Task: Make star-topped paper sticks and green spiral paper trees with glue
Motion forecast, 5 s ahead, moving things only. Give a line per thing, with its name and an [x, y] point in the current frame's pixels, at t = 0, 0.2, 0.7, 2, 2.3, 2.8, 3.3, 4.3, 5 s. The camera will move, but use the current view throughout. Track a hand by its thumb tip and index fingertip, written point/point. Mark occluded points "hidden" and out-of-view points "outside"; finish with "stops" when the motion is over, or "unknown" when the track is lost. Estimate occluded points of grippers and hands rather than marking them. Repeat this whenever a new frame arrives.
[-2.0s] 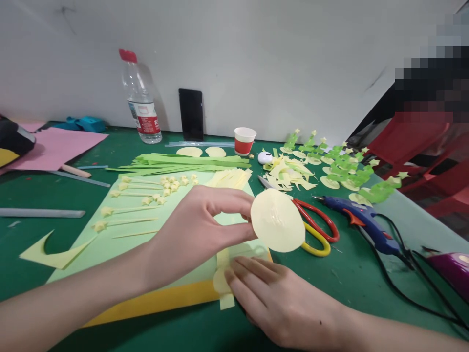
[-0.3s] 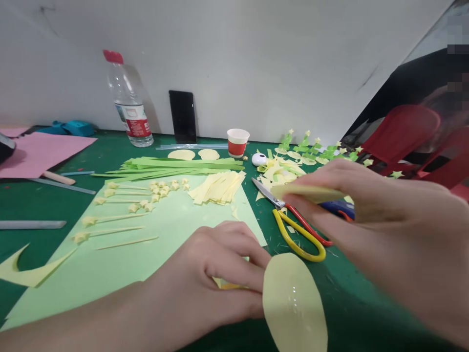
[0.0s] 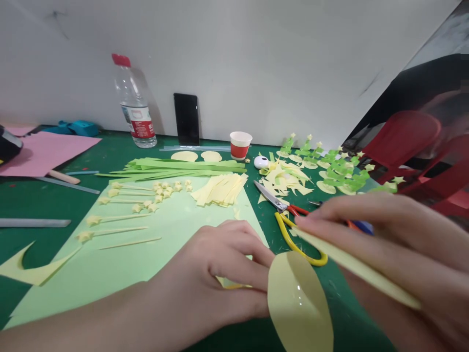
green spiral paper tree with star and round base: [299, 303] [296, 302] [280, 306] [276, 303] [273, 295] [276, 297] [284, 322] [289, 321] [271, 254]
pale yellow paper disc: [310, 227] [310, 243] [307, 302] [292, 303] [289, 293] [288, 275] [298, 293] [282, 272] hidden
left hand: [293, 295]/[320, 333] [289, 303]/[306, 344] [289, 297]/[295, 336] [303, 285]/[287, 325] [283, 280]/[281, 315] [281, 272]/[285, 299] [300, 285]/[312, 295] [279, 288]/[269, 282] [279, 247]/[266, 303]

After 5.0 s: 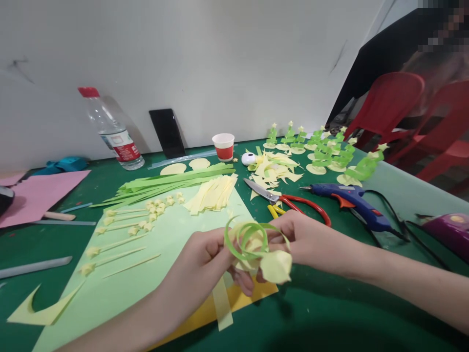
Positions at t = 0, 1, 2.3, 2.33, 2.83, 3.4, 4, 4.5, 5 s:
green spiral paper tree with star and round base: [255, 251] [248, 264] [254, 223] [253, 222] [263, 220] [302, 142] [300, 146] [305, 147] [310, 142]
left hand: [260, 243]/[255, 299] [255, 239]/[259, 302] [260, 238]/[258, 271] [261, 238]/[257, 271] [267, 246]/[262, 276] [267, 266]/[271, 298] [268, 274]/[272, 304] stops
right hand: [246, 266]/[261, 275] [245, 264]/[262, 269] [257, 252]/[251, 220] [258, 244]/[253, 211] [277, 201]/[281, 203] [296, 128]/[300, 125] [293, 139]/[299, 134] [296, 143]/[303, 138] [303, 129]/[308, 125]

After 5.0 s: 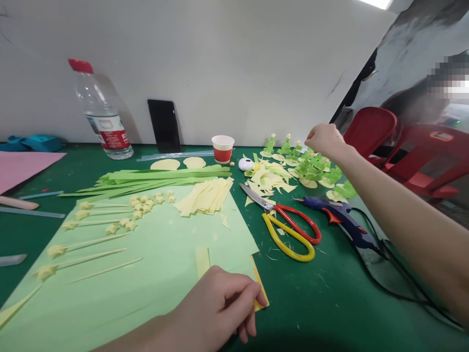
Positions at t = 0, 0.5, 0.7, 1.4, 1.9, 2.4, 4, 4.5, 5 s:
green spiral paper tree with star and round base: [306, 156] [306, 160] [304, 159] [275, 223] [277, 256] [278, 255] [249, 244] [252, 257] [249, 254]
left hand: [263, 289]/[264, 321] [268, 286]/[266, 324] [266, 286]/[264, 323] [259, 266]/[254, 253] [257, 281]/[261, 307] [255, 288]/[259, 311] unknown
right hand: [301, 143]/[305, 140] [304, 150]/[308, 146] [299, 150]/[303, 146] [288, 171]/[280, 168] [303, 202]/[298, 197] unknown

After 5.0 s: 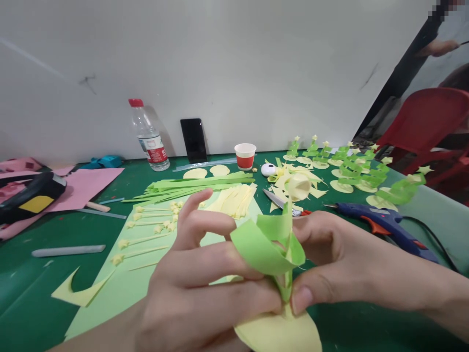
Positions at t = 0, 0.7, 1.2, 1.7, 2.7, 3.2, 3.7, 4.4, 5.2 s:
green spiral paper tree with star and round base: [277, 256] [278, 253] [271, 234] [267, 231] [278, 238] [275, 234] [343, 143] [328, 160] [327, 159]
right hand: [280, 334]/[270, 317] [274, 325]/[289, 291] [263, 277]/[276, 269] [260, 268]/[285, 271] [294, 205]/[303, 211] [286, 205]/[295, 208] [342, 122]/[341, 122] [322, 154]/[325, 151] [333, 122]/[335, 123]

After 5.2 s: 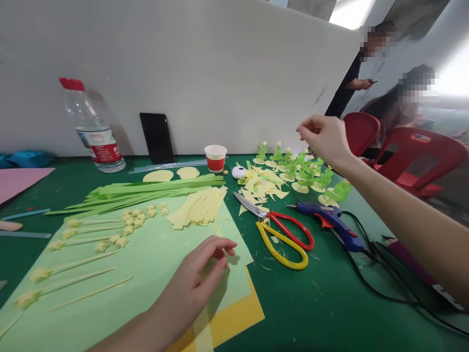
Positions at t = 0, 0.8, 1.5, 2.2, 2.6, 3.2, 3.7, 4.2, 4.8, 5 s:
pale yellow paper strip: [202, 328] [202, 328] [210, 317] outside outside outside outside outside outside outside
left hand: [226, 257]/[239, 254] [196, 279]/[189, 270] [205, 267]/[196, 274] [229, 276]/[224, 296] [223, 269]/[211, 302] [228, 286]/[226, 310] [226, 284]/[228, 316] [227, 290]/[229, 312] [237, 315]/[229, 328] [238, 312]/[229, 330]
right hand: [292, 133]/[294, 134] [223, 291]/[222, 301] [195, 306]/[220, 302] [211, 297]/[249, 340] [218, 318]/[251, 350] [218, 319]/[254, 346] [218, 320]/outside [222, 310]/[258, 348] [220, 333]/[260, 351] [221, 328]/[256, 345]

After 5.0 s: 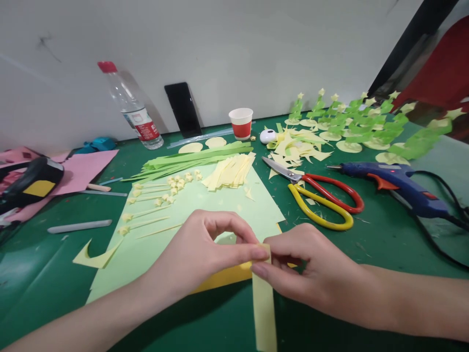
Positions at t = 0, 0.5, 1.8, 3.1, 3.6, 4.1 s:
pale yellow paper strip: [264, 301] [269, 298] [251, 286] [236, 309] [253, 299] [270, 305]
left hand: [267, 250]/[259, 261] [266, 252]/[256, 262] [259, 254]/[250, 264] [279, 286]/[254, 281] [273, 258]/[265, 269] [272, 249]/[263, 266]
right hand: [251, 260]/[286, 278] [252, 256]/[290, 276] [258, 283]/[274, 280] [270, 265]/[269, 281] [279, 256]/[286, 274] [292, 268]/[300, 283]

